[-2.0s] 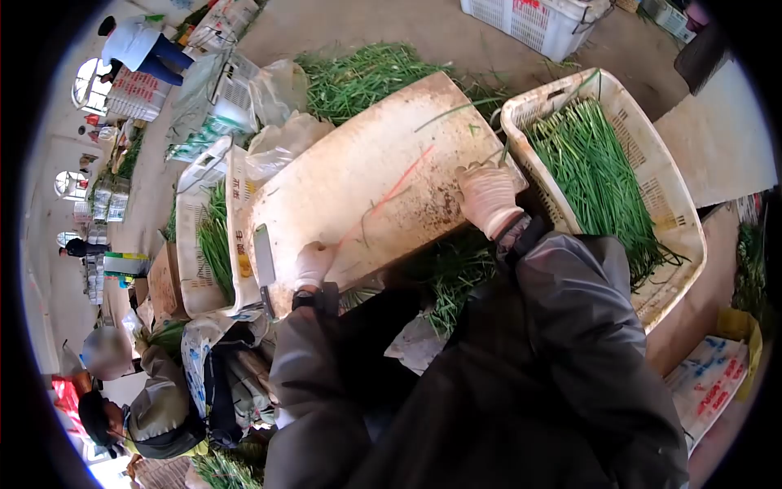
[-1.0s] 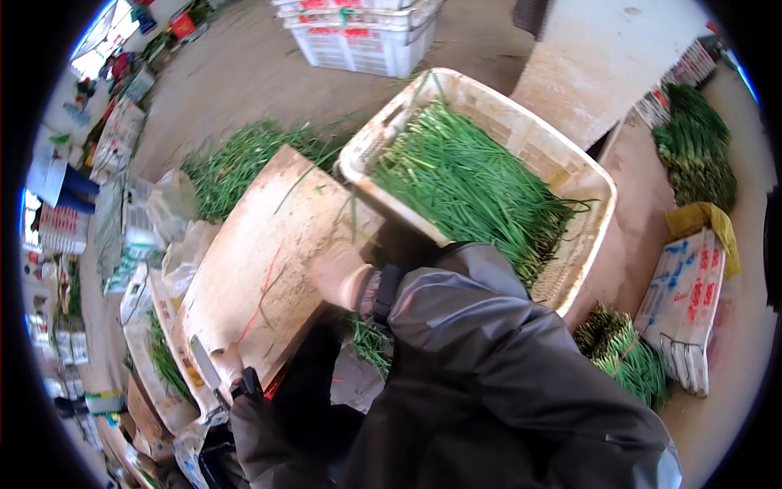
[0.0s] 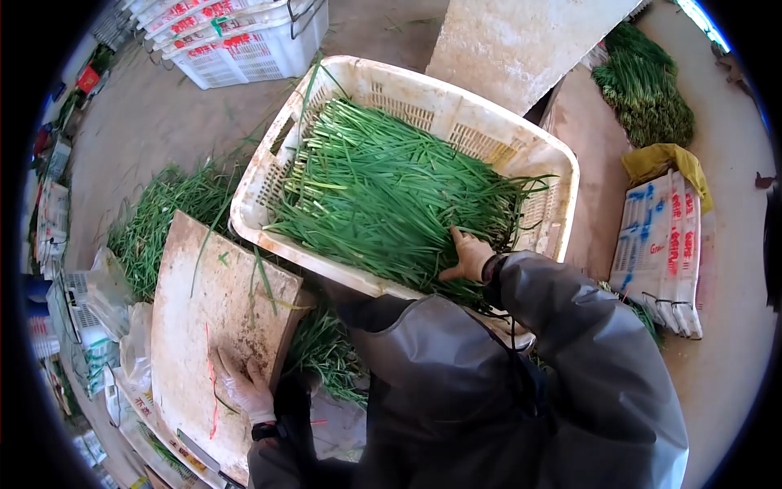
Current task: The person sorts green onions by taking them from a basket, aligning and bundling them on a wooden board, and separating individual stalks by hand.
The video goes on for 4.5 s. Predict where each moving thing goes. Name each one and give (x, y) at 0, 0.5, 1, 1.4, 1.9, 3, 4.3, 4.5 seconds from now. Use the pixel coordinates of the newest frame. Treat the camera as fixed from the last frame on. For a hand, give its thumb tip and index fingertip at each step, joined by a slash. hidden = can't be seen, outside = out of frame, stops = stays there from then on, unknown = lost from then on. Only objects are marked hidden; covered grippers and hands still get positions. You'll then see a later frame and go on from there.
right hand: (444, 280)/(456, 227) (446, 285)/(443, 242) (445, 278)/(441, 242) (459, 257)/(441, 233) (454, 260)/(447, 224) (440, 286)/(433, 233) (453, 254)/(444, 199) (453, 277)/(443, 217)

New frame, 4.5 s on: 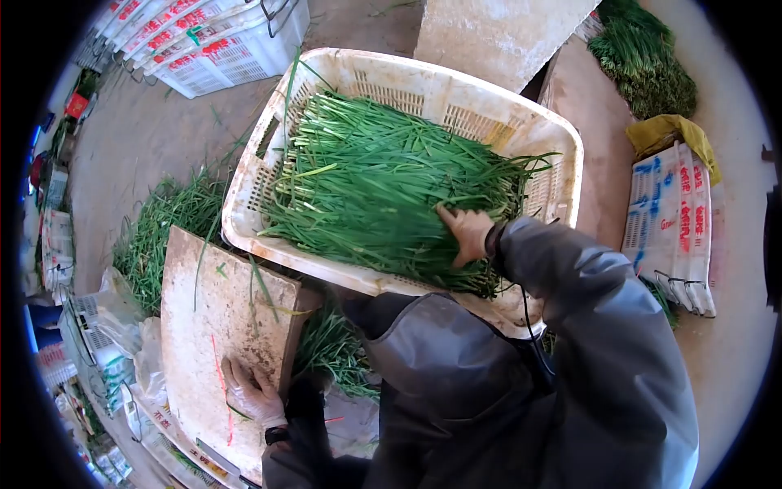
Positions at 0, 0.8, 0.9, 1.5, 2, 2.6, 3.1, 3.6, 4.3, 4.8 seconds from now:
large bunch of green onions: (397, 225) (387, 229) (387, 229) (395, 228) (406, 189) (404, 208) (395, 204) (391, 199) (448, 162) (505, 121)
right hand: (457, 267)/(442, 206) (447, 272)/(432, 227) (445, 269)/(430, 225) (466, 248)/(438, 213) (470, 207)/(446, 174) (470, 247)/(453, 186) (461, 235)/(446, 187) (467, 216)/(446, 184) (533, 135)/(497, 103) (586, 86)/(552, 54)

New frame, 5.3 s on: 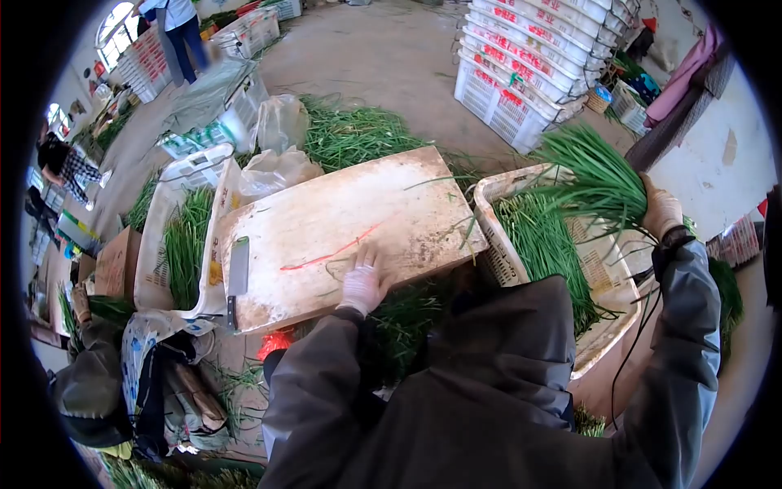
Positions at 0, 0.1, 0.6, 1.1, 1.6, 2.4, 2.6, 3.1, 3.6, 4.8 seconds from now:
large bunch of green onions: (599, 181) (586, 162) (474, 100) (376, 154) (391, 182) (396, 208) (398, 205) (398, 204) (395, 206) (429, 177)
left hand: (393, 276)/(382, 249) (395, 283)/(384, 256) (439, 323)/(435, 305) (426, 270)/(436, 246) (393, 229)/(413, 225) (377, 229)/(405, 227) (387, 229)/(406, 229) (394, 238)/(403, 238) (392, 247)/(401, 244) (387, 253)/(388, 256)
right hand: (645, 210)/(642, 172) (635, 193)/(632, 155) (525, 150)/(521, 98) (408, 199)/(410, 170) (393, 201)/(395, 191) (432, 232)/(439, 243) (425, 230)/(422, 245) (415, 244)/(414, 238) (414, 249)/(414, 240) (452, 221)/(445, 203)

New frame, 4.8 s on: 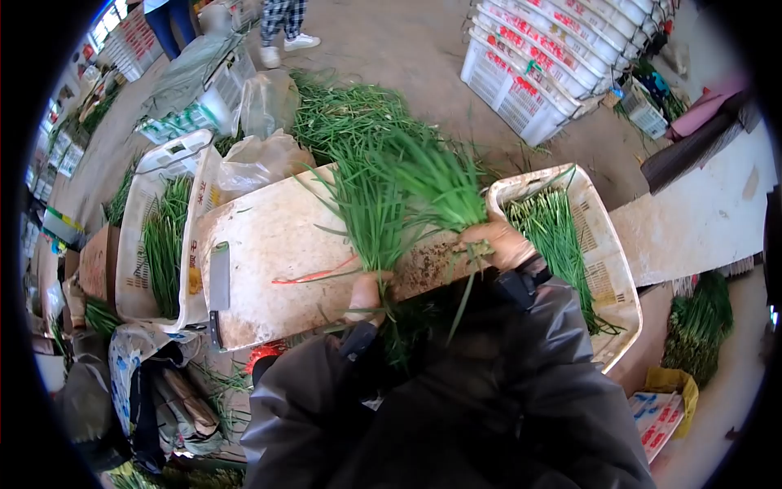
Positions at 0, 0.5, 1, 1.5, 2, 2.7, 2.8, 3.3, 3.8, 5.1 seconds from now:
large bunch of green onions: (442, 189) (537, 64) (444, 204) (435, 203) (432, 199) (434, 185) (430, 175) (360, 246) (314, 303) (306, 322)
small bunch of green onions: (370, 214) (376, 205) (419, 227) stops
left hand: (387, 272)/(387, 275) (413, 263)/(406, 254) (385, 264)/(379, 258) (305, 300)/(283, 284) (357, 303)/(342, 273) (314, 281)/(287, 261) (306, 287)/(277, 267) (380, 315)/(395, 308) (340, 329)/(359, 314) (339, 356)/(349, 344)
right hand: (467, 245)/(460, 223) (563, 155)/(551, 131) (476, 249)/(477, 212) (470, 245)/(468, 218) (462, 249)/(461, 223) (447, 245)/(446, 202) (441, 246)/(442, 197) (412, 297)/(409, 259) (384, 357)/(371, 310) (344, 378)/(367, 357)

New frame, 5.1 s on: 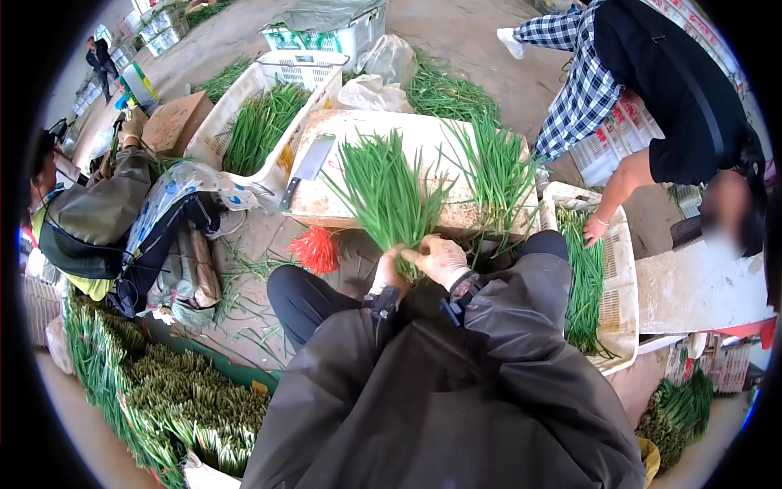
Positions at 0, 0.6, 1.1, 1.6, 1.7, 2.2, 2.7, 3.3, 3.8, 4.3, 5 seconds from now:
left hand: (398, 247)/(410, 243) (414, 244)/(419, 241) (416, 250)/(411, 244) (418, 252)/(416, 245) (416, 248)/(417, 245) (405, 244)/(416, 240) (410, 248)/(417, 248) (412, 257)/(420, 252) (407, 255)/(414, 251) stops
right hand: (404, 255)/(426, 250) (433, 248)/(436, 246) (424, 266)/(424, 263) (485, 243)/(479, 240) (467, 263)/(463, 259) (426, 251)/(437, 257) (418, 263)/(421, 260) (421, 244)/(426, 242) (444, 239)/(447, 236) (431, 241)/(428, 239) (414, 263)/(412, 259)

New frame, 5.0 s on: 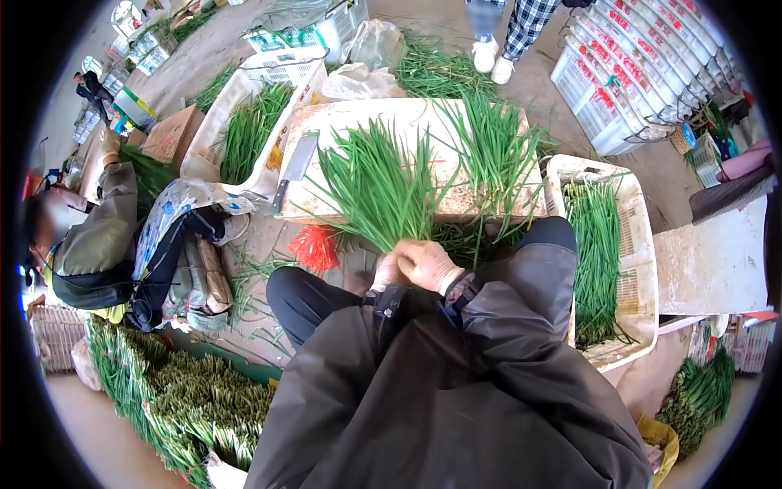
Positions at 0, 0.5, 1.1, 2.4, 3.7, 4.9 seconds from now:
right hand: (400, 258)/(398, 255) (442, 265)/(450, 261) (422, 238)/(424, 232) (414, 240)/(417, 240) (410, 260)/(407, 254) (408, 250)/(411, 242)

